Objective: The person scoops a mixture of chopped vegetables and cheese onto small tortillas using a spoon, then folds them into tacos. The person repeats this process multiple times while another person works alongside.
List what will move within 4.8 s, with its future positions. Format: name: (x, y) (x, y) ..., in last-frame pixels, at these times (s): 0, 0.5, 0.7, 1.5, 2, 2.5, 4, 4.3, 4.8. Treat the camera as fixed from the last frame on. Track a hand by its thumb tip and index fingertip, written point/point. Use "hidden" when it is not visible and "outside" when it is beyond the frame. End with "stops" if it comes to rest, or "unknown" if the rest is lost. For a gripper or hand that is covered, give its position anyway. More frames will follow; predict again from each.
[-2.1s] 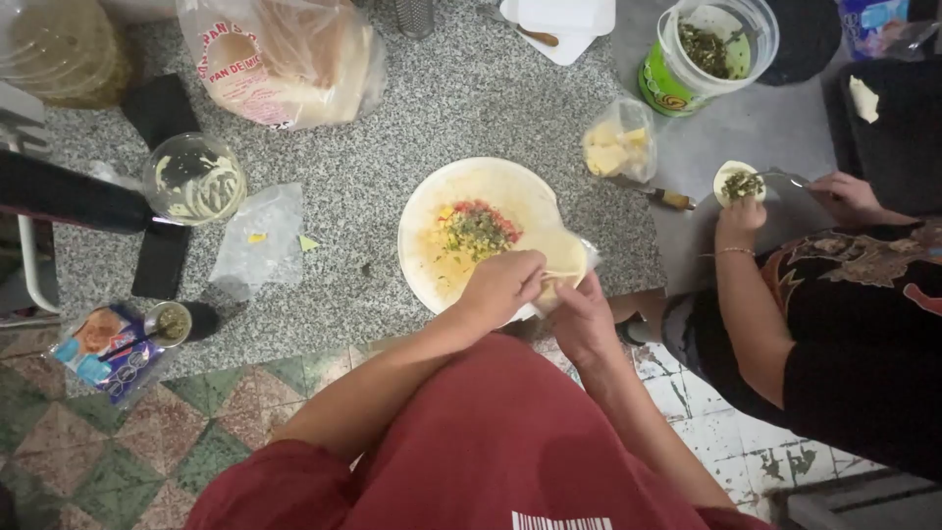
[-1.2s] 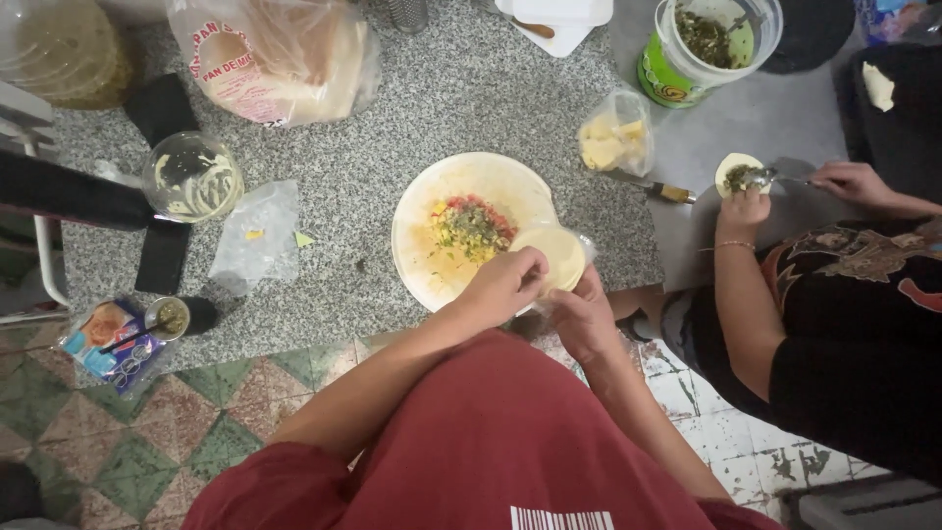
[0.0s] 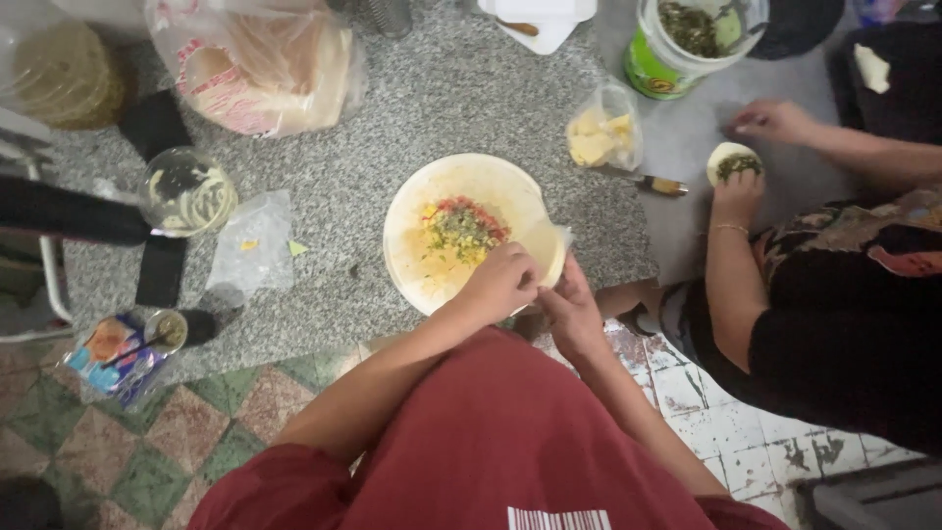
stack of small tortillas with plastic separators: (545, 253) (568, 255) (580, 262) (576, 251) (572, 251) (583, 246) (573, 256) (583, 260) (601, 267)
left hand: (536, 289)/(529, 285) (560, 284)/(561, 273) (580, 293)/(572, 291) (570, 276)/(567, 271) (576, 280)/(560, 273) (538, 259)/(568, 245) (532, 254)/(552, 249) (542, 256)/(559, 253) (580, 280)/(579, 280)
right hand: (535, 288)/(552, 238) (572, 289)/(596, 250) (594, 296)/(614, 260) (593, 277)/(607, 244) (573, 287)/(589, 254) (601, 274)/(617, 242) (622, 258)/(601, 245) (632, 262)/(608, 255) (669, 247)/(612, 236)

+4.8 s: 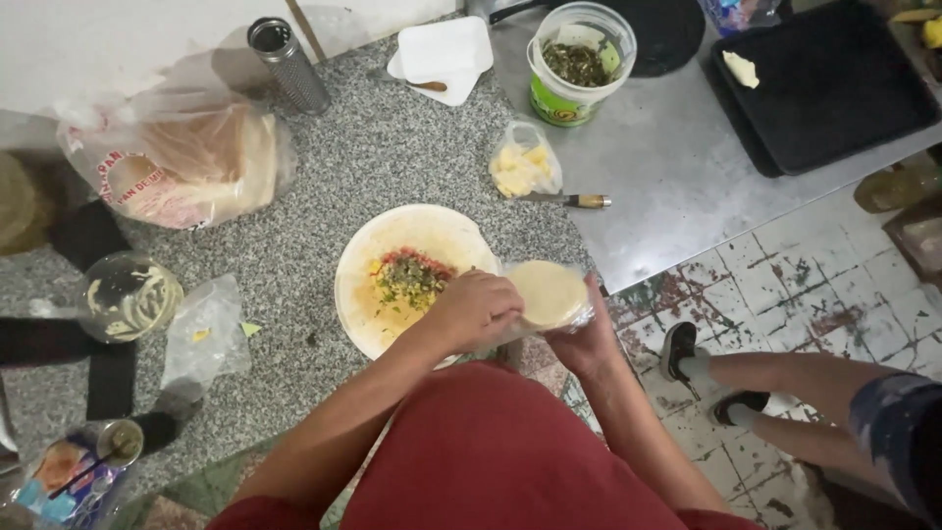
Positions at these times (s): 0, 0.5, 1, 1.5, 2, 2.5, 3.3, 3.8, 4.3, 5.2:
stack of small tortillas with plastic separators: (546, 294) (542, 295) (540, 293) (554, 282) (559, 270) stops
small round tortilla: hidden (545, 288) (544, 284) (529, 261) (478, 304) (431, 331) (437, 288) (449, 284) (376, 323) hidden
small clear plastic separator sheet: hidden hidden hidden hidden hidden hidden (320, 319) (255, 312) hidden hidden
left hand: (521, 315)/(520, 314) (524, 295)/(529, 291) (532, 281)/(528, 273) (523, 257)/(521, 235) (456, 288)/(455, 280) (427, 310)/(423, 304) (309, 345)/(316, 328) (224, 339)/(223, 330) (337, 304)/(371, 297) unknown
right hand: (591, 269)/(542, 267) (600, 257)/(529, 262) (542, 294)/(552, 273) (548, 269)/(554, 209) (496, 308)/(494, 296) (442, 298)/(435, 296) (468, 277)/(462, 274) (465, 276)/(458, 254) (402, 310)/(398, 279) (539, 194)/(538, 182)

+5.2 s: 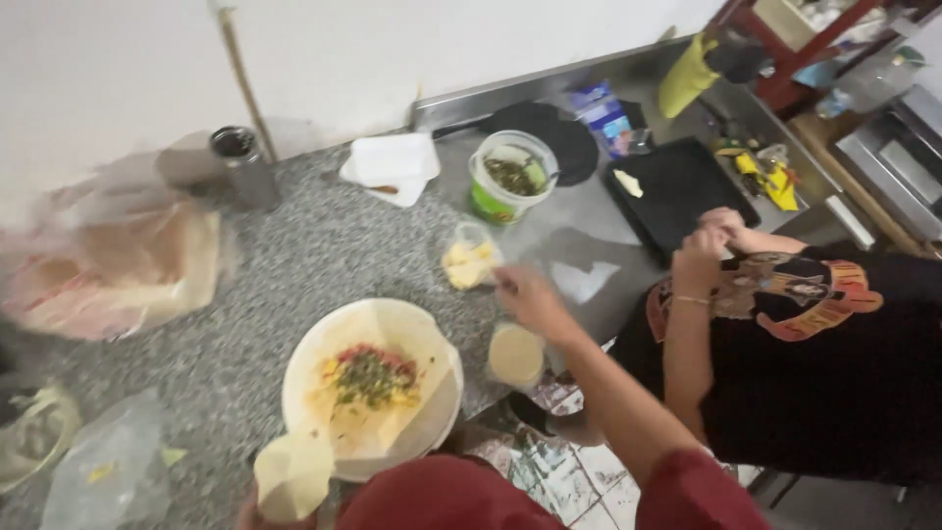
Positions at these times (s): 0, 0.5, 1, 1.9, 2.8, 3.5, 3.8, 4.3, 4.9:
small round tortilla: hidden hidden (367, 459) (329, 477) (304, 438) (298, 443) (302, 438) (297, 445) (297, 448)
metal spoon: hidden hidden (547, 188) (488, 289) (370, 391) (418, 393) (393, 391) (355, 385) (369, 344)
right hand: (501, 288)/(498, 278) (544, 191)/(544, 196) (559, 199)/(559, 203) (514, 305)/(501, 290) (428, 410)/(399, 390) (463, 411)/(449, 392) (430, 396)/(415, 377) (421, 390)/(397, 380) (424, 340)/(409, 335)

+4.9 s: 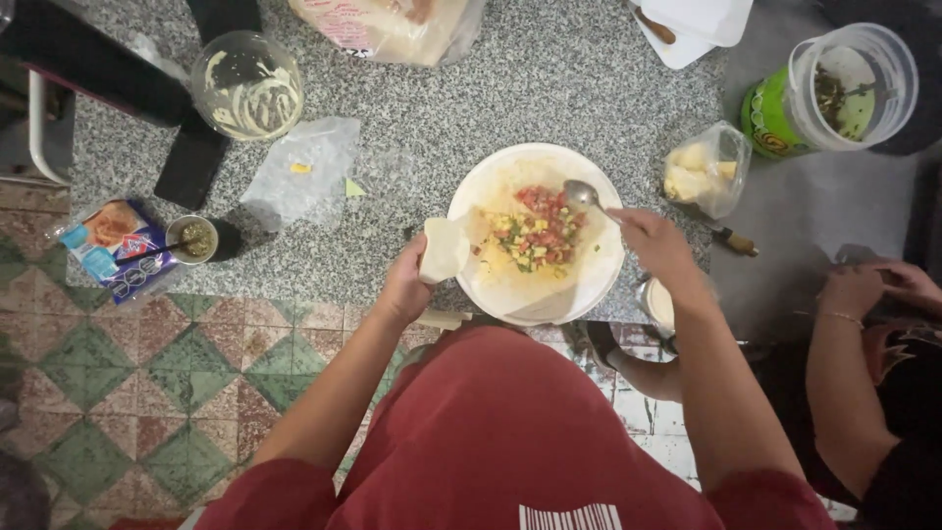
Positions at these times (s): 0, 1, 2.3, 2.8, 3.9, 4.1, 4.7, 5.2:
small round tortilla: (443, 249) (449, 248) (443, 254) (428, 261) (437, 254) stops
metal spoon: (593, 202) (568, 244) (512, 228) (514, 318) (484, 277) (525, 258) (565, 274) (528, 227)
right hand: (624, 227)/(607, 212) (596, 274)/(577, 253) (550, 256)/(531, 240) (545, 350)/(530, 326) (516, 333)/(504, 297) (540, 304)/(534, 273) (574, 299)/(569, 282) (557, 276)/(543, 248)

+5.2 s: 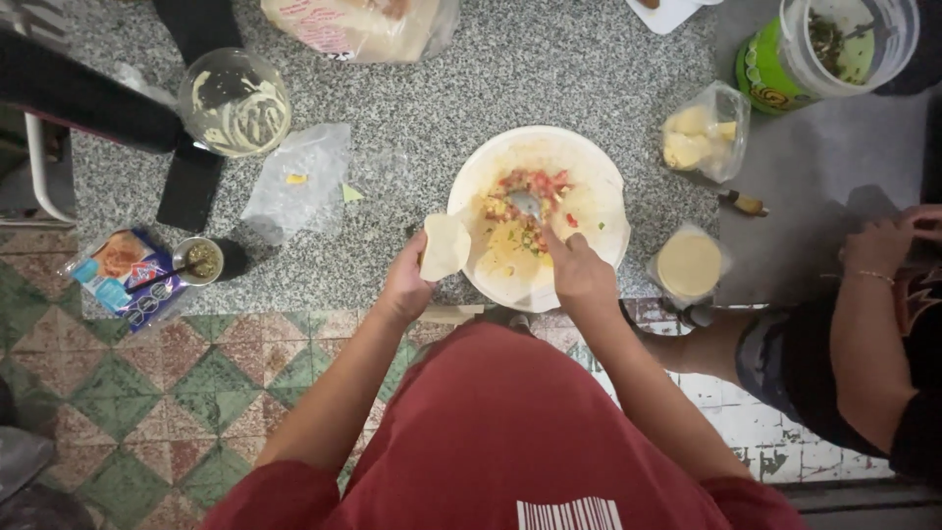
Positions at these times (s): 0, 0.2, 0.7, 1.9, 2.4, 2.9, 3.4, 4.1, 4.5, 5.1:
small round tortilla: (445, 246) (439, 250) (438, 247) (453, 246) (443, 251) (444, 244) (434, 252) (455, 244) (455, 249) (465, 230)
metal spoon: (531, 212) (552, 220) (575, 202) (558, 222) (566, 231) (496, 191) (529, 255) (612, 232) (582, 237) (586, 230)
left hand: (420, 238)/(431, 226) (424, 239)/(435, 226) (415, 236)/(428, 224) (431, 240)/(444, 228) (423, 241)/(436, 229) (423, 234)/(435, 219) (415, 243)/(429, 230) (427, 233)/(442, 225) (420, 233)/(441, 228) (435, 214)/(452, 206)
right hand: (566, 258)/(549, 231) (589, 249)/(562, 232) (619, 217)/(599, 212) (593, 254)/(575, 235) (599, 267)/(583, 247) (532, 219)/(517, 213) (569, 289)/(552, 266) (623, 266)/(619, 252) (599, 255)/(592, 245) (600, 246)/(591, 229)

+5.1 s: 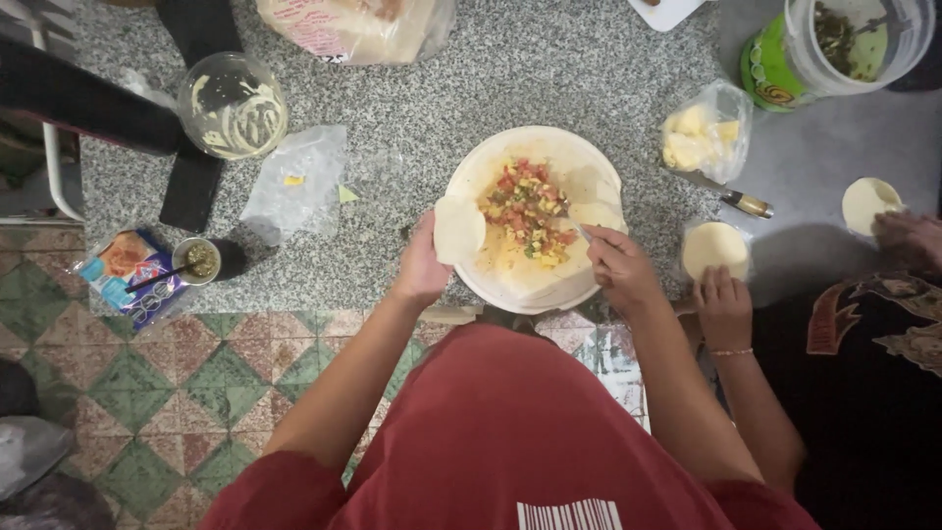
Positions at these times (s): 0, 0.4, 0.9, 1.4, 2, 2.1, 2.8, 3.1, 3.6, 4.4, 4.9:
small round tortilla: (458, 230) (519, 205) (518, 202) (467, 228) (463, 234) (464, 235) (474, 229) (504, 219) (515, 215) (517, 208) (516, 192)
metal spoon: (578, 231) (550, 222) (553, 230) (587, 296) (605, 241) (592, 243) (572, 248) (531, 228) (527, 210) (568, 223) (549, 235)
left hand: (426, 214)/(445, 205) (482, 188)/(501, 186) (487, 184)/(516, 185) (444, 203)/(476, 197) (436, 215)/(468, 209) (436, 216)/(468, 211) (451, 205)/(483, 206) (463, 207)/(487, 210) (487, 191)/(513, 194) (491, 186)/(519, 189) (490, 171)/(518, 175)
right hand: (591, 247)/(584, 230) (569, 251)/(561, 228) (568, 260)/(560, 230) (617, 321)/(606, 305) (618, 272)/(614, 258) (610, 268)/(604, 254) (587, 268)/(580, 248) (553, 262)/(542, 238) (556, 260)/(545, 236) (590, 266)/(582, 243) (584, 281)/(570, 259)

